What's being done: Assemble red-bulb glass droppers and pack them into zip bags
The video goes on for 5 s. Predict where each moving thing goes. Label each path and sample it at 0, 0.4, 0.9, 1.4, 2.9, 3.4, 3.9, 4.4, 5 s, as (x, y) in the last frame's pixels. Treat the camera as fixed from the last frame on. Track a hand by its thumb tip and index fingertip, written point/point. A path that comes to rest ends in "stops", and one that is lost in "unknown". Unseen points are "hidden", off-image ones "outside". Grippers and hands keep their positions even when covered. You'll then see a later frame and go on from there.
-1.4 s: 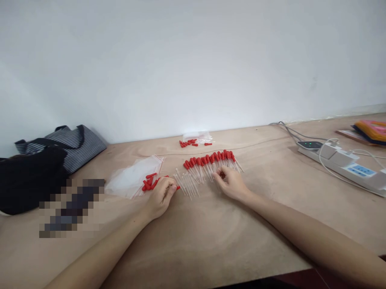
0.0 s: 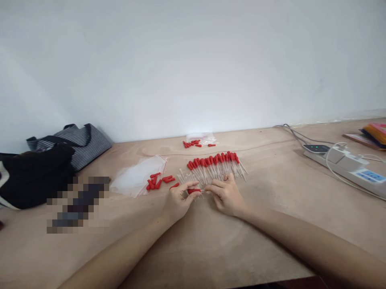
red rubber bulb: (193, 191) (194, 192) (197, 190) (196, 193) (235, 160) stops
glass dropper tube: (207, 191) (207, 191) (207, 190) (205, 193) (240, 170) stops
red rubber bulb: hidden hidden hidden hidden hidden (175, 188) (170, 185) (193, 184) (193, 185)
left hand: (199, 192)/(198, 183) (200, 194)/(199, 186) (196, 192)/(199, 188) (199, 192)/(200, 193) (192, 193)/(187, 175) (183, 189)/(178, 178) (175, 183)/(173, 185) (193, 185)/(197, 184) (194, 185)/(197, 186)
right hand: (210, 191)/(205, 193) (208, 191)/(204, 195) (211, 191)/(207, 192) (209, 193)/(207, 195) (231, 165)/(231, 162) (202, 183)/(208, 185) (196, 182)/(201, 188) (216, 184)/(209, 183) (209, 188)/(204, 187)

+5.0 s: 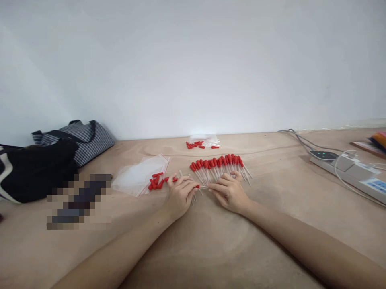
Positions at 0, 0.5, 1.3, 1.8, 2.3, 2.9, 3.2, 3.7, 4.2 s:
red rubber bulb: (196, 187) (196, 191) (197, 190) (189, 181) (189, 159) (192, 168) stops
glass dropper tube: (207, 188) (207, 190) (208, 191) (200, 188) (196, 172) (200, 178) stops
red rubber bulb: hidden hidden hidden hidden hidden hidden (170, 180) (176, 181) (195, 183)
glass dropper tube: hidden hidden hidden hidden hidden (196, 186) (196, 186) (199, 182) (211, 183)
left hand: (196, 187)/(200, 188) (198, 190)/(200, 194) (201, 192)/(201, 188) (195, 181)/(194, 176) (197, 162)/(190, 156) (188, 163)/(187, 163) (172, 181)/(173, 180) (177, 180)/(178, 181) (195, 184)/(200, 183)
right hand: (212, 190)/(207, 189) (213, 192)/(205, 191) (209, 192)/(207, 194) (207, 195)/(202, 191) (210, 192)/(205, 187) (210, 192)/(208, 193) (200, 189)/(204, 188) (206, 182)/(204, 183) (219, 184)/(220, 188)

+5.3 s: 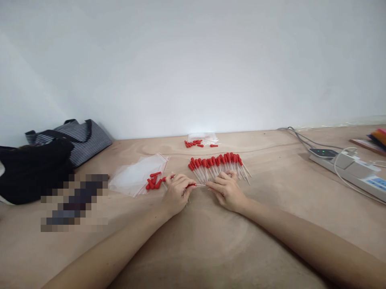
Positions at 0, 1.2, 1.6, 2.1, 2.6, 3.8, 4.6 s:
red rubber bulb: (192, 185) (192, 184) (190, 179) (184, 163) (188, 166) stops
glass dropper tube: (204, 185) (205, 186) (202, 184) (192, 174) (196, 177) stops
red rubber bulb: hidden hidden (169, 178) (169, 178) (169, 178) (194, 183) (197, 187)
glass dropper tube: hidden hidden hidden hidden hidden (212, 179) (207, 187)
left hand: (194, 185)/(196, 187) (198, 187)/(195, 179) (192, 174)/(190, 170) (191, 164)/(186, 157) (172, 166)/(172, 165) (193, 184)/(198, 183) (200, 187)/(201, 189)
right hand: (211, 188)/(206, 188) (206, 186)/(207, 196) (206, 187)/(201, 187) (212, 185)/(209, 179) (207, 190)/(206, 192) (215, 179)/(212, 180) (217, 189)/(208, 188)

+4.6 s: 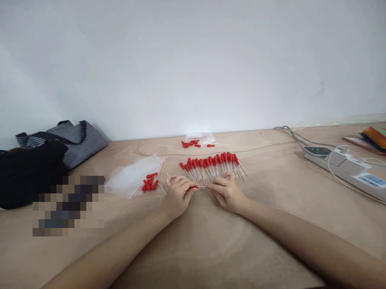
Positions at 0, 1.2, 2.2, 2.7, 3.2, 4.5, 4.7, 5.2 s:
red rubber bulb: (194, 187) (192, 187) (179, 163) (183, 163) (186, 164) stops
glass dropper tube: (204, 187) (205, 189) (184, 176) stops
left hand: (196, 187)/(198, 189) (200, 191)/(197, 182) (186, 167)/(179, 158) (185, 159)/(184, 159) (169, 168)/(166, 167) (191, 185)/(194, 183) (195, 187)/(198, 185) (196, 188)/(199, 188)
right hand: (213, 189)/(205, 189) (207, 189)/(204, 192) (212, 185)/(208, 176) (211, 186)/(207, 178) (209, 189)/(207, 190) (216, 183)/(211, 182) (221, 184)/(211, 182) (213, 189)/(208, 189)

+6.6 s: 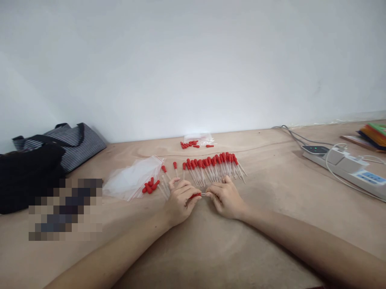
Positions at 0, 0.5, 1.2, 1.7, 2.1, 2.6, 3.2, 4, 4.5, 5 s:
red rubber bulb: (196, 195) (170, 167) (179, 166) stops
glass dropper tube: (207, 194) (188, 166) (183, 178) (180, 178) (180, 178) (180, 178) hidden hidden hidden hidden
bunch of red rubber bulbs: (151, 186) (151, 186) (151, 186) (154, 184) (165, 185) (169, 188) (171, 188) (167, 190) stops
glass dropper tube: hidden hidden hidden (170, 200) (170, 200) (170, 200) (170, 200) (180, 209) (187, 181) hidden
glass dropper tube: hidden hidden hidden hidden hidden hidden (188, 194) (204, 196) (203, 197) (208, 197)
left hand: (200, 195)/(201, 198) (174, 168)/(176, 169) (177, 165)/(180, 166) (158, 183)/(156, 181) (171, 184)/(168, 185) (166, 184)/(164, 186) (167, 190)/(165, 188) (175, 212)/(178, 208) (181, 177)/(184, 180) (210, 216)/(206, 202)
right hand: (209, 193)/(208, 198) (217, 182)/(214, 177) (217, 182)/(214, 177) (217, 184)/(213, 179) (216, 184)/(212, 180) (200, 198)/(204, 197) (198, 196)/(201, 197) (212, 205)/(207, 201) (213, 206)/(205, 210) (211, 202)/(212, 196)

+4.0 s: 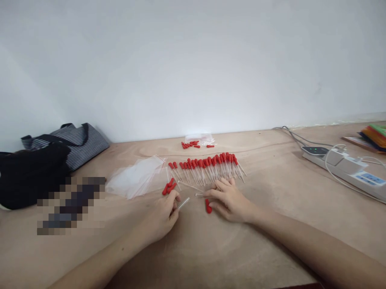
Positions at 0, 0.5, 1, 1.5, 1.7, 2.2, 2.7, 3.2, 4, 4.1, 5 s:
glass dropper tube: (180, 206) (187, 180) hidden hidden hidden hidden hidden hidden hidden hidden hidden
red rubber bulb: (208, 206) (208, 206) (207, 205) (188, 190) (189, 191) (188, 192) (190, 198) (191, 202) (178, 180) (167, 170) (169, 166)
glass dropper tube: (203, 195) (203, 196) (208, 196) (206, 189) (205, 188) (203, 190) (203, 195) (203, 199) (194, 190) (185, 182) (176, 177)
left hand: (175, 210)/(178, 206) (182, 177)/(185, 179) (209, 214)/(206, 201) (187, 194)/(194, 188) (189, 194)/(194, 190) (191, 193)/(194, 192) (195, 198)/(195, 200) (197, 201)/(197, 204) (186, 179)/(180, 177) (177, 170)/(170, 167) (170, 175)/(163, 176)
right hand: (211, 204)/(206, 200) (212, 205)/(204, 208) (210, 201)/(211, 195) (217, 187)/(217, 190) (216, 187)/(209, 186) (211, 192)/(202, 189) (212, 194)/(204, 197) (207, 197)/(204, 203) (203, 199)/(199, 195) (203, 199)/(201, 194) (191, 182)/(197, 184)

